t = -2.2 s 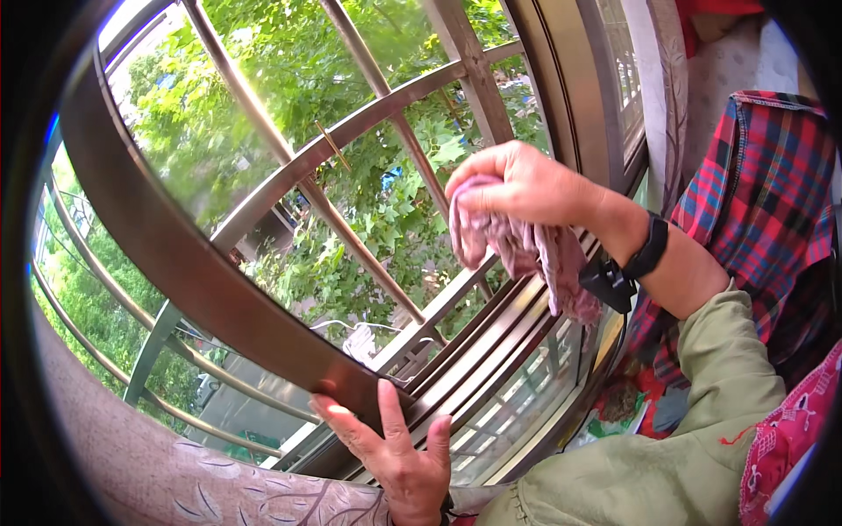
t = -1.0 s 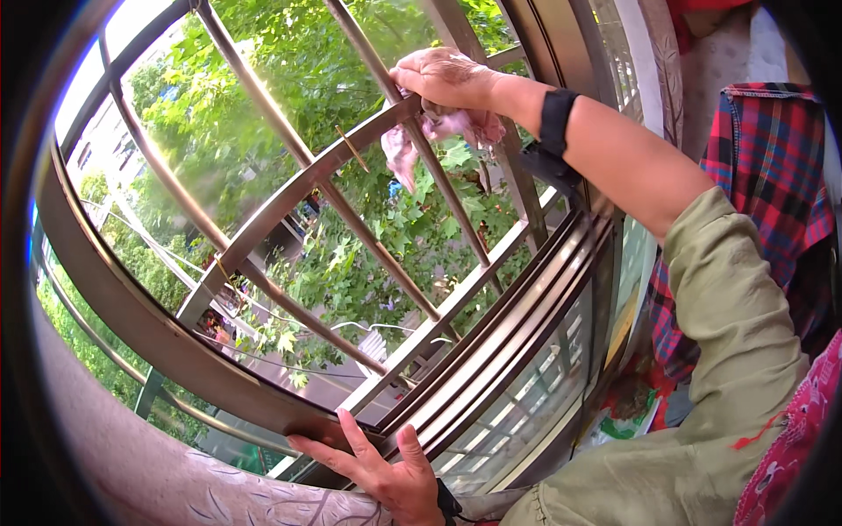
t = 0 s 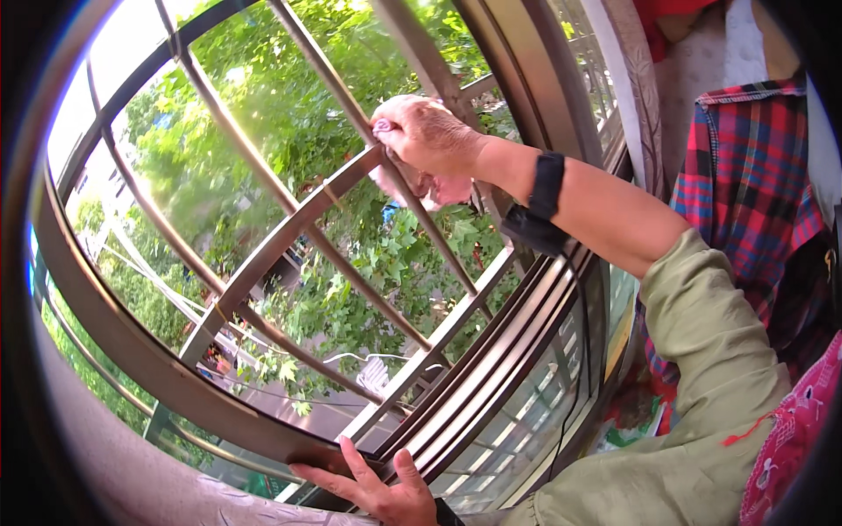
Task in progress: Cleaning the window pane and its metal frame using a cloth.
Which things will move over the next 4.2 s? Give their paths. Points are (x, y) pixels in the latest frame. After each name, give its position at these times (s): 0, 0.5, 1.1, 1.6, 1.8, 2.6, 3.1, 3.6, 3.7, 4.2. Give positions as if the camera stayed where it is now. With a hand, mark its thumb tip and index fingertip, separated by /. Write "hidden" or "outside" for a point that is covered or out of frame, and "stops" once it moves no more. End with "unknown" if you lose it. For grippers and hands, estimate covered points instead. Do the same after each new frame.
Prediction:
pink cleaning cloth: (421, 178) (447, 141) outside (352, 8) outside (367, 21) outside outside outside outside
right hand: (381, 134)/(378, 130) (434, 101)/(421, 94) outside outside outside outside unknown

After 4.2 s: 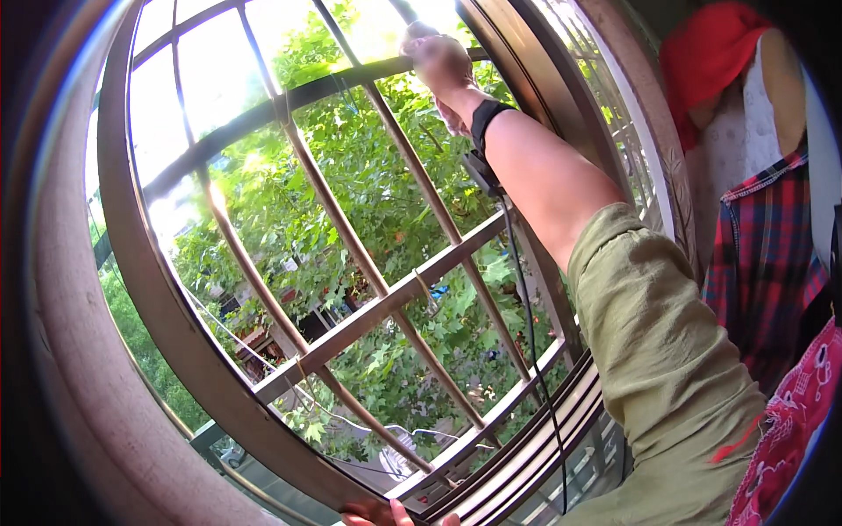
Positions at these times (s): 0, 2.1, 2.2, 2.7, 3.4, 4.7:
pink cleaning cloth: (437, 72) (491, 178) (512, 206) (532, 283) (548, 336) (551, 354)
right hand: (423, 47)/(420, 42) (491, 185)/(474, 176) (515, 214)/(506, 194) (541, 297)/(525, 286) (566, 336)/(561, 331) (564, 353)/(551, 358)

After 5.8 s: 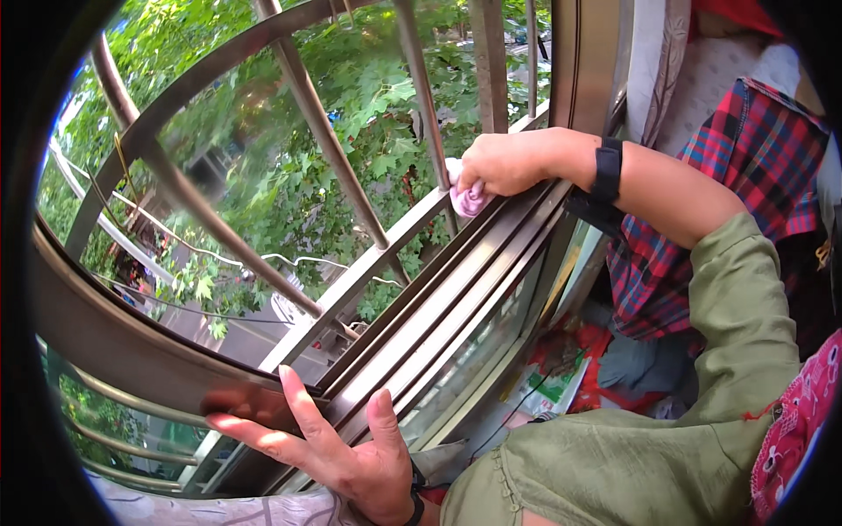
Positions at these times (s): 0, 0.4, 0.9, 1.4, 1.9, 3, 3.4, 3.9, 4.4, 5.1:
pink cleaning cloth: (466, 193) (395, 225) (428, 194) (421, 146) (430, 192) (483, 155) (500, 11) (498, 141) (495, 140) (505, 93)
left hand: (383, 392)/(282, 373) (388, 396)/(281, 377) (382, 386)/(286, 372) (378, 396)/(283, 381) (351, 423)/(253, 416) (290, 412)/(209, 426) (317, 405)/(215, 424) unknown
right hand: (489, 191)/(468, 193) (411, 210)/(384, 215) (463, 190)/(448, 196) (426, 144)/(411, 135) (468, 197)/(451, 198) (502, 137)/(493, 142) (474, 11)/outside (512, 117)/(509, 98) (504, 103)/(500, 88) (497, 81)/(514, 49)

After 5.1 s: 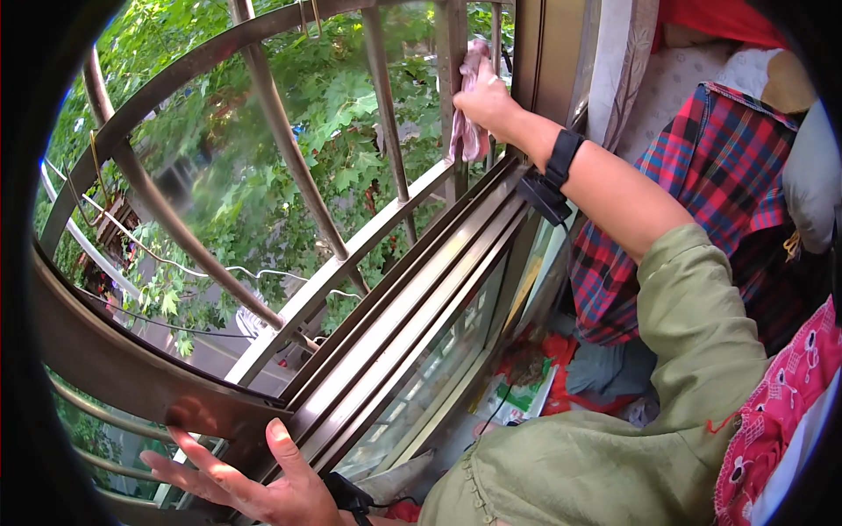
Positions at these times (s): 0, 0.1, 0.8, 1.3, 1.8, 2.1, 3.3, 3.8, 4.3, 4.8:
pink cleaning cloth: (468, 105) (471, 134) (474, 148) (468, 176) (480, 175) (470, 174) (399, 269) (503, 107) (496, 141) (479, 156)
left hand: (259, 424)/(179, 432) (260, 424)/(180, 433) (253, 425)/(176, 429) (256, 426)/(181, 423) (261, 423)/(186, 426) (256, 421)/(182, 423) (256, 415)/(180, 422) (256, 384)/(166, 375) (285, 387)/(181, 395) (280, 385)/(174, 385)
right hand: (461, 94)/(479, 63) (475, 124)/(483, 91) (481, 139)/(473, 128) (499, 153)/(491, 150) (496, 165)/(491, 164) (478, 167)/(479, 160) (469, 265)/(442, 277) (540, 133)/(525, 108) (535, 163)/(522, 148) (506, 163)/(483, 143)

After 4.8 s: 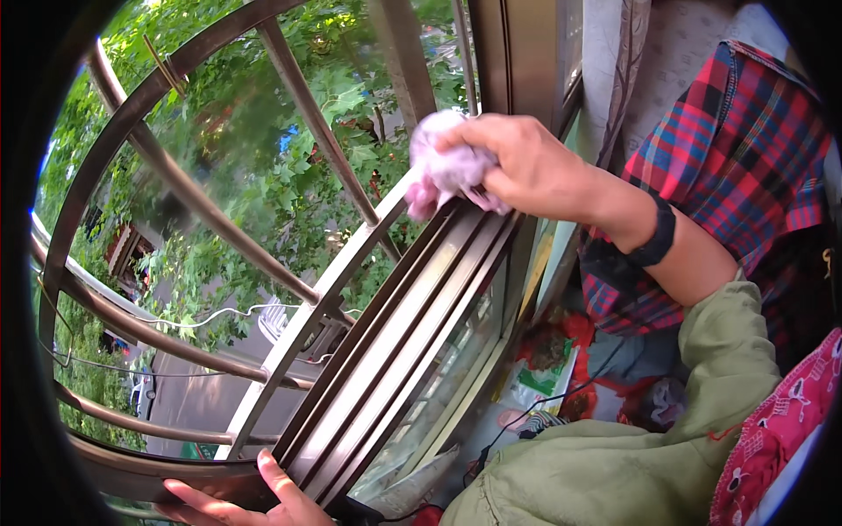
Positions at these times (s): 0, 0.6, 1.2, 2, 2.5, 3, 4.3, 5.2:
pink cleaning cloth: (447, 164) (458, 153) (455, 161) (451, 167) (430, 128) (460, 164) (395, 235) (459, 110)
right hand: (482, 168)/(450, 147) (503, 167)/(487, 155) (501, 168)/(482, 148) (489, 164)/(472, 149) (478, 114)/(454, 101) (496, 167)/(480, 152) (428, 244)/(402, 240) (517, 115)/(497, 100)

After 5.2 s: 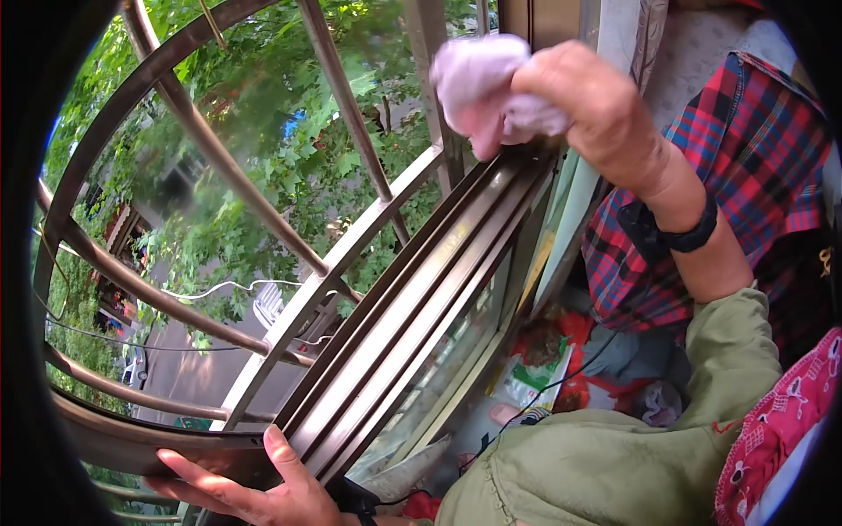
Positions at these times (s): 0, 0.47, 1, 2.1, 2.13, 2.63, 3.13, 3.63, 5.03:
pink cleaning cloth: (484, 89) (493, 147) (470, 174) (444, 86) (456, 83) (506, 152) (498, 161) (459, 165) (495, 143)
left hand: (277, 425)/(167, 449) (275, 424)/(169, 452) (248, 433)/(168, 461) (281, 425)/(166, 453) stops
right hand: (538, 99)/(522, 82) (536, 158)/(522, 147) (516, 185)/(490, 173) (469, 31)/(457, 15) (479, 29)/(467, 9) (550, 156)/(543, 144) (529, 174)/(525, 144) (493, 172)/(471, 141) (526, 155)/(515, 137)

